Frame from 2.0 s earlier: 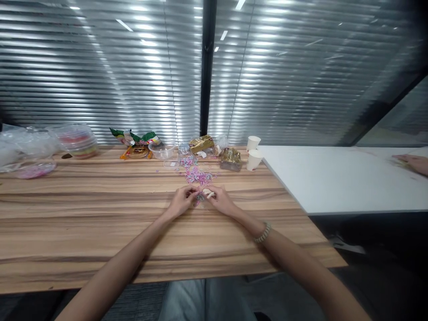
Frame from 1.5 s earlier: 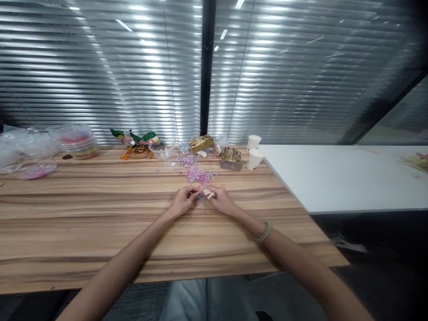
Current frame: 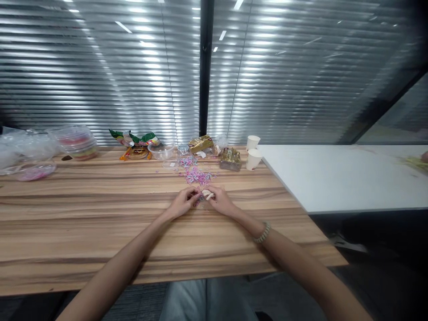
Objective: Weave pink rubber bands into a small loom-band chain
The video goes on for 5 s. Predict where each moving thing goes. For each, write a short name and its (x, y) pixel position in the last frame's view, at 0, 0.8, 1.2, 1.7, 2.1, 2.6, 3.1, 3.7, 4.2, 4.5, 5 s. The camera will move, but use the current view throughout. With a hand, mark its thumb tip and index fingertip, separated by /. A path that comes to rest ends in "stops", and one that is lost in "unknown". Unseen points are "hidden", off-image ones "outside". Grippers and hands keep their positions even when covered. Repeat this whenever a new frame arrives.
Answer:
small cream mini loom with pink bands: (208, 194) (208, 194) (209, 192) (208, 193) (209, 192) (210, 192) (203, 189) (200, 190) stops
left hand: (201, 195)/(202, 198) (204, 200)/(203, 196) (204, 198)/(202, 196) (205, 197)/(204, 194) (204, 196)/(205, 191) (201, 194)/(202, 194) (194, 186)/(196, 183) (198, 192)/(198, 186) (197, 191)/(198, 190) (198, 192)/(199, 191) (200, 195)/(200, 192)
right hand: (208, 197)/(199, 194) (206, 196)/(199, 192) (205, 193)/(200, 191) (205, 194)/(199, 191) (205, 193)/(200, 190) (205, 193)/(201, 191) (201, 194)/(198, 185) (203, 192)/(197, 192) stops

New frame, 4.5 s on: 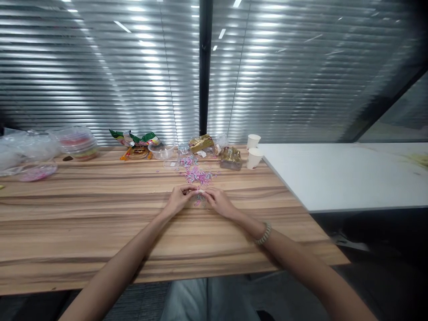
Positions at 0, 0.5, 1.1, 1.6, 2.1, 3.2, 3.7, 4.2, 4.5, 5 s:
small cream mini loom with pink bands: (201, 193) (201, 192) (205, 187) (205, 190) (200, 194) (205, 190) (204, 186) (207, 190) (210, 189) (213, 185)
left hand: (199, 191)/(200, 190) (201, 194)/(201, 191) (204, 194)/(206, 195) (201, 191)/(201, 196) (200, 189)/(200, 192) (200, 190)/(200, 189) (204, 198)/(202, 196) (206, 200)/(206, 197) (194, 188)/(196, 186) (192, 189)/(197, 184)
right hand: (204, 194)/(197, 193) (204, 195)/(198, 194) (207, 184)/(209, 195) (207, 191)/(202, 192) (206, 196)/(203, 195) (205, 191)/(203, 189) (209, 186)/(205, 188) (208, 186)/(207, 193) (209, 185)/(208, 186) (210, 182)/(211, 186)

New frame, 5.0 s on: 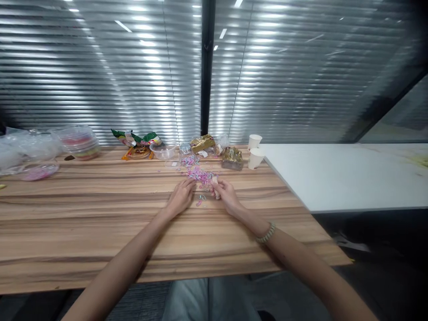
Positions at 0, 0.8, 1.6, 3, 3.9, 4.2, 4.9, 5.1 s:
small cream mini loom with pink bands: (215, 185) (216, 184) (215, 187) (204, 193) (202, 193) (202, 193) (208, 186) (208, 188)
left hand: (194, 189)/(199, 184) (198, 189)/(205, 187) (206, 192)/(207, 187) (202, 193)/(203, 186) (201, 192)/(202, 190) (202, 195)/(203, 190) (204, 191)/(206, 193) (206, 196)/(209, 196)
right hand: (212, 182)/(214, 186) (209, 185)/(211, 185) (206, 190)/(209, 192) (205, 193)/(203, 202) (204, 194)/(198, 196) (205, 195)/(198, 196) unknown

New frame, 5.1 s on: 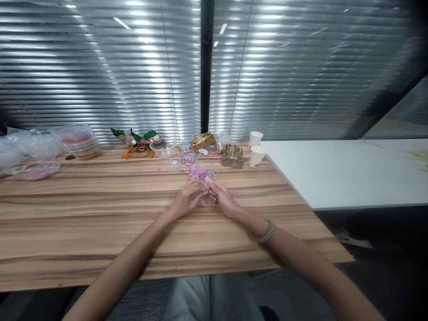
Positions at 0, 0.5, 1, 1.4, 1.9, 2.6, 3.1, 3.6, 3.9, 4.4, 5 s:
small cream mini loom with pink bands: (208, 185) (204, 186) (200, 192) (202, 192) (201, 190) (204, 185) stops
left hand: (206, 194)/(209, 194) (201, 186)/(200, 193) (200, 185)/(201, 187) (202, 188)/(203, 192) (196, 182)/(199, 181) (199, 188)/(198, 182) (201, 190)/(202, 185) stops
right hand: (210, 182)/(212, 190) (207, 186)/(208, 194) (205, 194)/(202, 198) (207, 196)/(202, 197) (206, 193)/(199, 191) (208, 188)/(207, 183) (207, 190)/(205, 187) (208, 187)/(209, 188) (210, 186)/(210, 187) (208, 188)/(210, 191) (208, 189)/(209, 191)

